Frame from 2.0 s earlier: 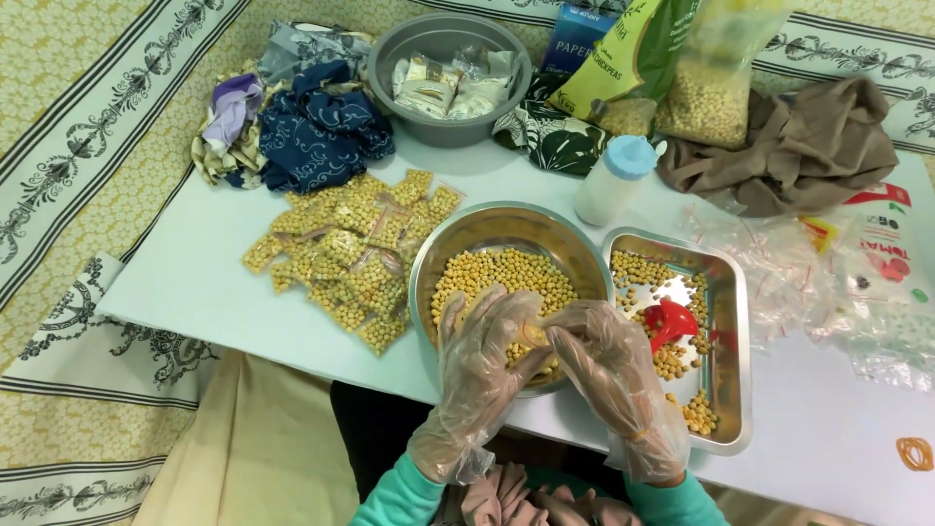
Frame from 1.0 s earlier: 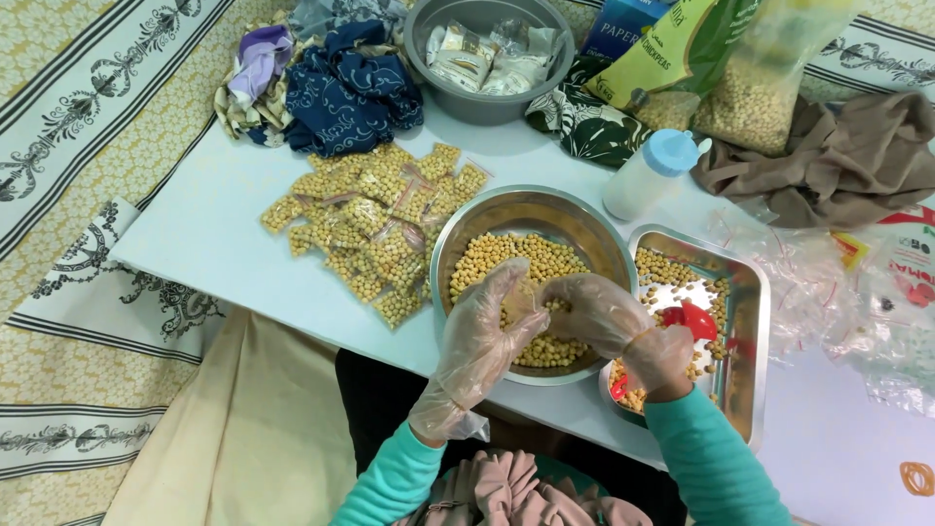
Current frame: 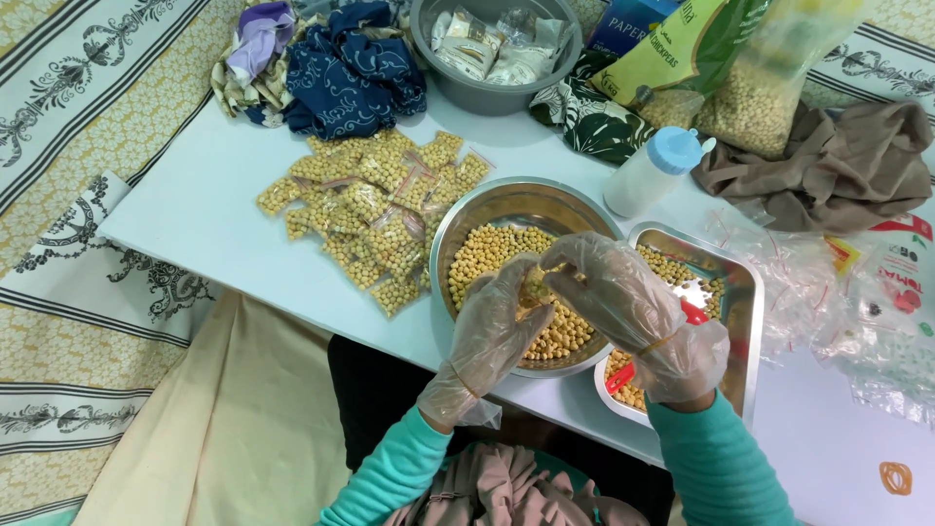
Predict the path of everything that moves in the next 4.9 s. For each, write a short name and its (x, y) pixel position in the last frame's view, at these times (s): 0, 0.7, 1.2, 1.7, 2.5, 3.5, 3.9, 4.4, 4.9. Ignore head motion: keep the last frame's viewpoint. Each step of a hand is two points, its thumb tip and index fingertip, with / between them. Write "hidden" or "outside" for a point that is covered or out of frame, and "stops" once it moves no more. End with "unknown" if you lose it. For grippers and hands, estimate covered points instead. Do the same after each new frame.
small clear zip bag of chickpeas: (532, 292) (505, 284) (514, 293) (527, 295) (523, 293) (526, 294) (523, 295) (536, 292) (536, 286)
left hand: (553, 312)/(545, 261) (524, 293)/(508, 257) (544, 309)/(527, 271) (550, 312)/(534, 275) (544, 309)/(528, 263) (541, 312)/(532, 266) (547, 313)/(534, 272) (555, 317)/(556, 284) (543, 289)/(547, 281)
right hand: (556, 278)/(544, 264) (552, 283)/(550, 272) (538, 332)/(540, 315) (547, 288)/(541, 276) (543, 335)/(541, 304) (547, 287)/(532, 277) (544, 302)/(537, 285) (579, 285)/(565, 272) (539, 294)/(539, 279)

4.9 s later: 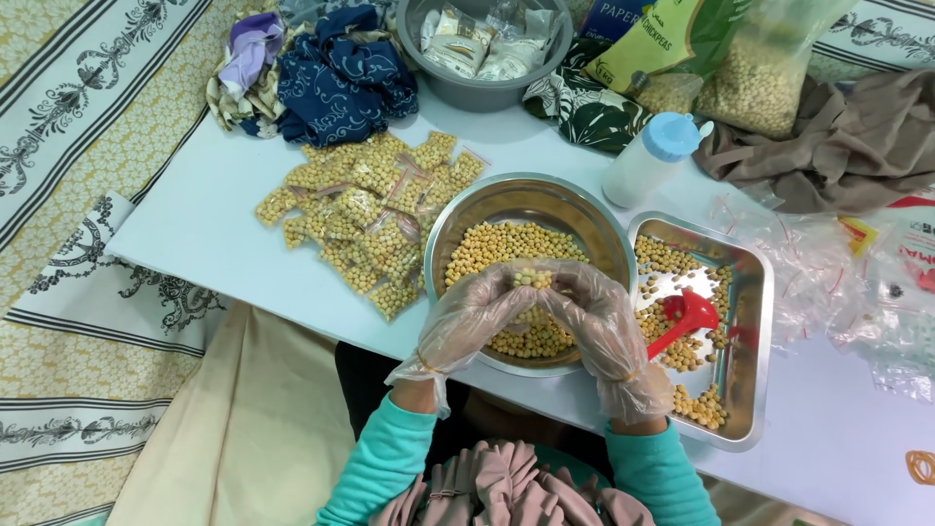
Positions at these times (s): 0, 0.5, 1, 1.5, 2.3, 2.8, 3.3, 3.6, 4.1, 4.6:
small clear zip bag of chickpeas: (530, 283) (538, 283) (539, 286) (540, 288) (538, 290) (540, 294) stops
left hand: (535, 287)/(541, 278) (538, 289)/(534, 281) (534, 298)/(533, 300) (533, 298)/(535, 305) (531, 302)/(529, 304) (538, 303)/(535, 302) (534, 289)/(531, 295) (530, 284)/(528, 289) (535, 281)/(535, 284) (539, 289)/(537, 295)
right hand: (534, 292)/(534, 276) (541, 294)/(544, 292) (547, 289)/(546, 295) (546, 296)/(552, 303) (541, 299)/(536, 297) (546, 293)/(543, 295) (553, 290)/(543, 289) (557, 287)/(546, 288) (559, 291)/(558, 295) (556, 293)/(553, 298)

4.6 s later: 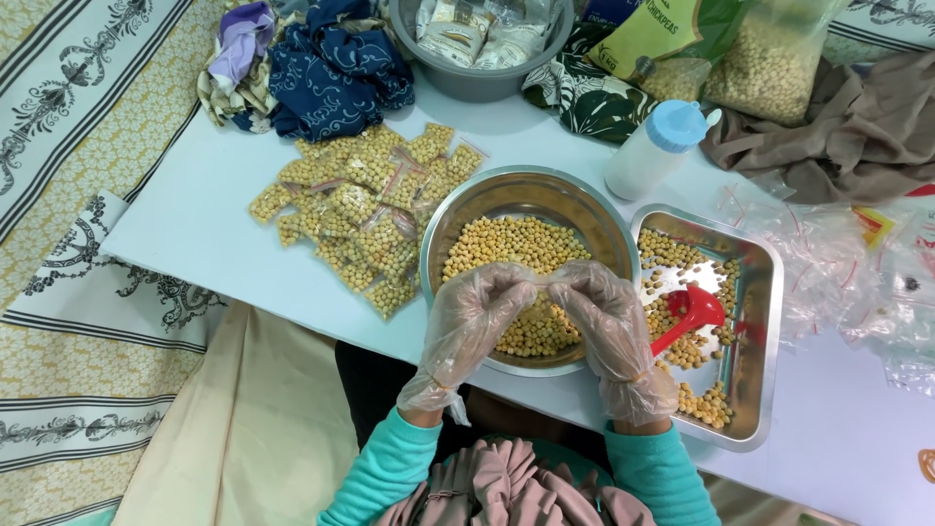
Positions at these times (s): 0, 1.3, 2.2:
small clear zip bag of chickpeas: (541, 297) (538, 298) (493, 290)
left hand: (535, 288)/(533, 293) (567, 321)/(556, 298) (516, 315)/(520, 287)
right hand: (553, 290)/(551, 295) (551, 287)/(549, 289) (511, 292)/(499, 283)

